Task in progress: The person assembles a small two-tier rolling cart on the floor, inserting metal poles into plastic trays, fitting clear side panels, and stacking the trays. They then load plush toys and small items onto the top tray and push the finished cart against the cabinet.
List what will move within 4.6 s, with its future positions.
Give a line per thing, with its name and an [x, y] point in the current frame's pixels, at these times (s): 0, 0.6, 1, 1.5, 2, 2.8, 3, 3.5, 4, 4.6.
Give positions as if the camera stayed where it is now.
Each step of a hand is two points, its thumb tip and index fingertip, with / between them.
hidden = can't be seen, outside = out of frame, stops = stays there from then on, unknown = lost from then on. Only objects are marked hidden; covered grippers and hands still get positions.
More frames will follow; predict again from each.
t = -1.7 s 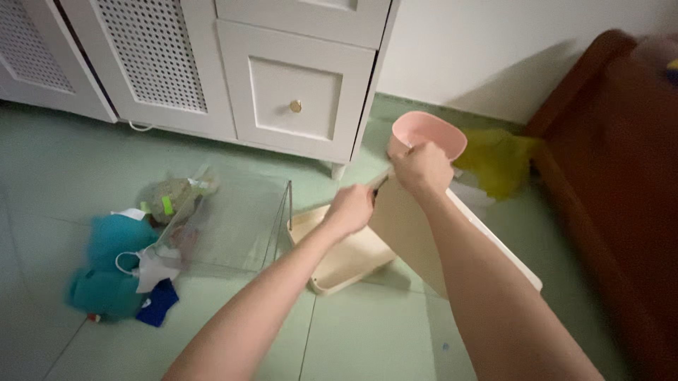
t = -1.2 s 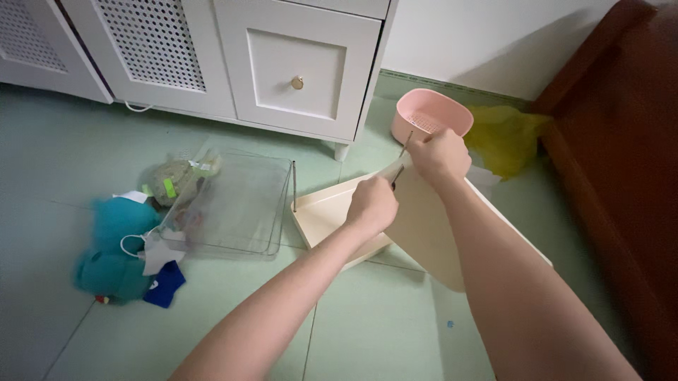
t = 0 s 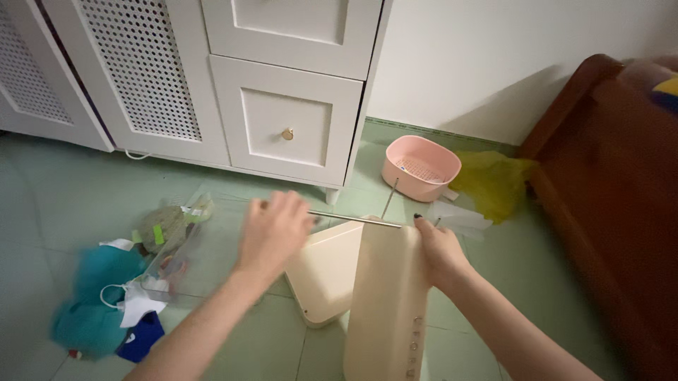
cream plastic tray: [388, 307] [391, 297] [407, 291] [410, 246] [394, 245] [362, 199] [401, 225] [404, 266] [399, 228] [315, 184]
thin metal pole: [337, 216] [341, 221] [348, 222] [351, 239] [369, 239] hidden hidden hidden hidden [255, 289]
left hand: [309, 220]/[301, 211] [310, 221]/[300, 201] [305, 210]/[299, 203] [348, 233]/[345, 230] [384, 232]/[379, 248] [363, 226]/[364, 255] [331, 221]/[332, 248] [291, 240]/[304, 256] [300, 240]/[302, 230] [228, 218]/[234, 215]
right hand: [421, 221]/[418, 237] [420, 217]/[412, 235] [441, 212]/[427, 230] [429, 228]/[422, 229] [395, 210]/[402, 219] [369, 228]/[379, 215] [364, 278]/[365, 220] [383, 340]/[376, 314] [397, 306]/[375, 306] [481, 209]/[492, 183]

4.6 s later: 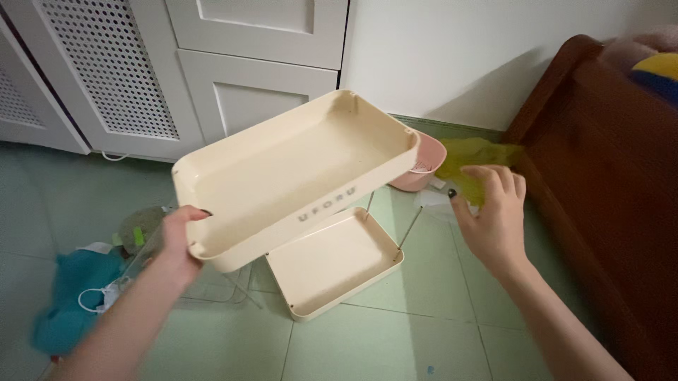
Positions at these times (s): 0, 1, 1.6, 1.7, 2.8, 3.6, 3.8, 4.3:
cream plastic tray: [295, 178] [338, 317] [335, 339] [335, 340] [330, 330] [327, 334] stops
cream tray with upright poles: [334, 261] [334, 261] [334, 261] [334, 261] [334, 261] [338, 254] [341, 251] [337, 246]
thin metal pole: [235, 284] [231, 374] outside outside hidden hidden hidden hidden
left hand: [205, 214]/[213, 211] [264, 314]/[267, 323] [261, 344]/[263, 340] [263, 346]/[261, 341] [268, 319]/[258, 320] [266, 303]/[261, 302] [266, 298]/[257, 300] [288, 279]/[259, 269]
right hand: [455, 198]/[465, 172] [415, 337]/[413, 333] [412, 368]/[418, 369] [411, 369]/[417, 368] [416, 241]/[406, 225] [412, 282]/[413, 284] [409, 282]/[411, 285] [395, 263]/[388, 256]

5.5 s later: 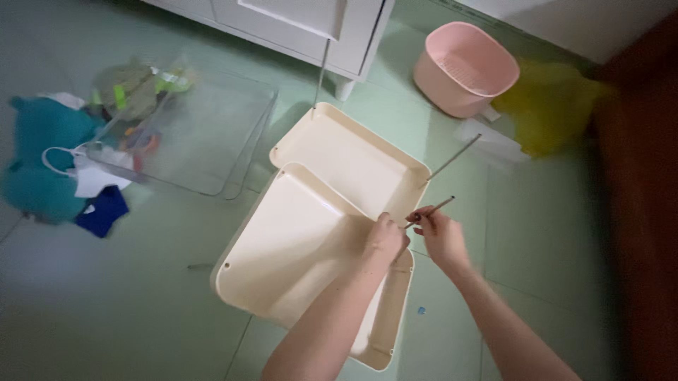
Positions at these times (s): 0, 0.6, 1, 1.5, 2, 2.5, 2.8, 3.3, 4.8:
cream plastic tray: [309, 265] [308, 261] [307, 260] [302, 262] [273, 265] [277, 240] [289, 255] [274, 265] [215, 184]
thin metal pole: [203, 267] [200, 262] [185, 258] [165, 252] [143, 246] [228, 166] [291, 107] [362, 134] [347, 257]
left hand: [393, 245]/[390, 247] [378, 215]/[381, 190] [294, 173]/[260, 156] [247, 199]/[253, 198] [239, 195]/[229, 183] [315, 199]/[336, 174] [351, 223]/[361, 218] [305, 233]/[334, 228] [321, 126]/[294, 158]
right hand: [423, 218]/[415, 215] [401, 240]/[415, 230] [404, 234]/[426, 228] [410, 220]/[403, 215] [398, 228]/[397, 246] [432, 115]/[426, 143] [295, 161]/[265, 118] [322, 135]/[321, 126] [325, 208]/[315, 228]

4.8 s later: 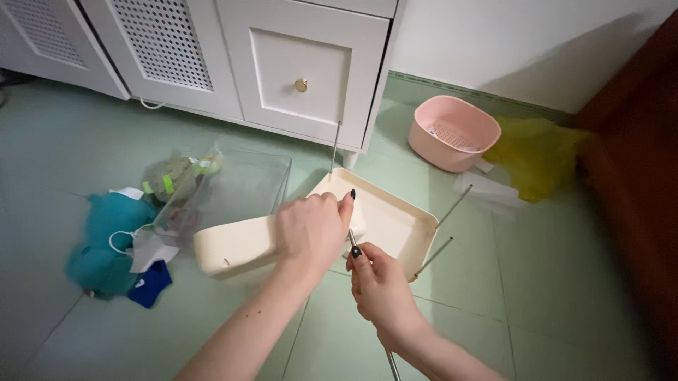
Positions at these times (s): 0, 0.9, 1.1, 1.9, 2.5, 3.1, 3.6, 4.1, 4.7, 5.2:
cream plastic tray: [278, 243] [277, 235] [281, 229] [241, 235] [241, 240] [248, 243] [261, 239] [229, 228] [240, 229] [246, 229]
thin metal pole: [374, 307] [373, 301] [366, 300] [374, 290] [376, 292] [411, 268] [455, 257] [489, 248] [458, 244] [471, 257]
left hand: [347, 196]/[327, 221] [331, 172]/[327, 185] [329, 173]/[330, 182] [270, 148]/[265, 161] [300, 174]/[269, 173] [292, 215]/[282, 194] [292, 214]/[288, 185] [273, 198]/[271, 168] [282, 199]/[267, 170] [263, 226]/[252, 188]
right hand: [356, 257]/[350, 273] [353, 243]/[345, 255] [353, 241]/[346, 251] [355, 252]/[341, 261] [354, 251]/[341, 257] [391, 226]/[380, 233] [465, 231]/[465, 226] [473, 233]/[472, 231] [448, 218]/[438, 219] [446, 249]/[442, 240]

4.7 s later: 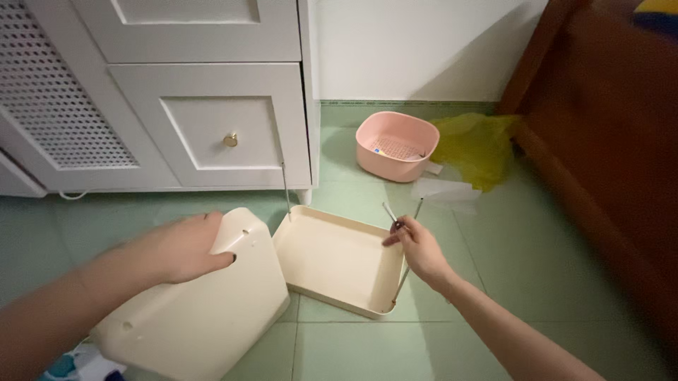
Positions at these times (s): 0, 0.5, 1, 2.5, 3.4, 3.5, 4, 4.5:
cream plastic tray: [196, 300] [199, 302] [266, 359] [315, 340] [292, 365] stops
cream tray with upright poles: [339, 260] [339, 260] [382, 245] [391, 243] [391, 243] [391, 243] [391, 243] [375, 259]
thin metal pole: [416, 251] [432, 259] [510, 231] [341, 244] [339, 248] [339, 250] [332, 264] [316, 286]
left hand: [229, 259]/[209, 233] [210, 294]/[193, 258] outside/[272, 369] [401, 379]/[386, 367] [353, 368]/[336, 342] [348, 363]/[327, 338] [300, 314]/[293, 279] [289, 335]/[269, 320]
right hand: [400, 229]/[393, 231] [408, 258]/[403, 250] [478, 217]/[476, 208] [345, 237]/[341, 234] [342, 244]/[338, 240] [341, 246]/[338, 242] [335, 261]/[331, 257] [320, 282]/[313, 278]

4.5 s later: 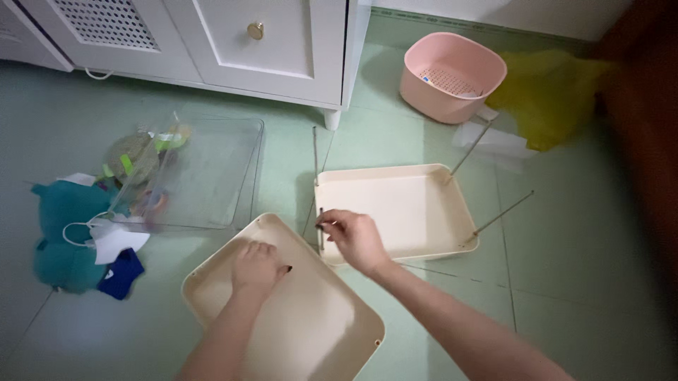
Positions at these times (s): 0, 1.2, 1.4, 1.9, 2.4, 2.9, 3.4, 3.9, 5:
cream tray with upright poles: [395, 214] [385, 217] [386, 218] [392, 224] [391, 225] [391, 225] [391, 225] [391, 228] [383, 232]
thin metal pole: [321, 230] [310, 232] [314, 233] [310, 235] [309, 229] [302, 227] [305, 225] [310, 228] [292, 234]
left hand: [287, 270]/[270, 251] [315, 204]/[304, 232] [314, 205]/[311, 233] [311, 207]/[304, 231] [309, 236]/[306, 228] [307, 237]/[307, 230] [307, 239]/[305, 235] [305, 232]/[308, 226] [282, 278]/[287, 246]
right hand: [326, 226]/[319, 220] [375, 269]/[374, 264] [374, 270]/[377, 267] [371, 276]/[372, 272] [314, 234]/[305, 220] [303, 229]/[299, 227] [314, 232]/[308, 222] [403, 289]/[395, 281] [440, 309]/[443, 291]

